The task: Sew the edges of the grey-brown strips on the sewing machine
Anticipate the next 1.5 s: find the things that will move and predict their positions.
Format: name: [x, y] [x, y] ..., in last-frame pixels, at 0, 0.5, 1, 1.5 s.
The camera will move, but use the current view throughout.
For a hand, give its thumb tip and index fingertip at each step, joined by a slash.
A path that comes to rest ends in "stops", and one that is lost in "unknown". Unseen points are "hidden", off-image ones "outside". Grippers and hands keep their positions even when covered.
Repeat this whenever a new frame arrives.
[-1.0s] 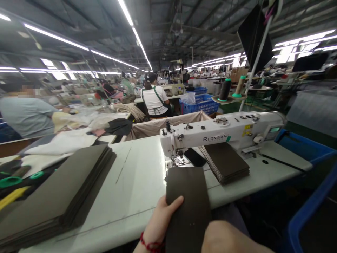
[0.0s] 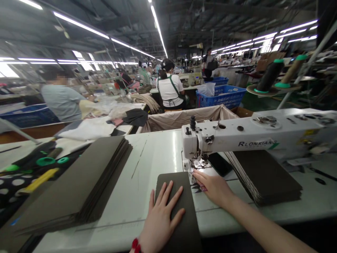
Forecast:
grey-brown fabric strip: [178, 212] [186, 206] stops
left hand: [179, 207]/[182, 188] [186, 194]/[189, 178] [184, 193]/[189, 179] unknown

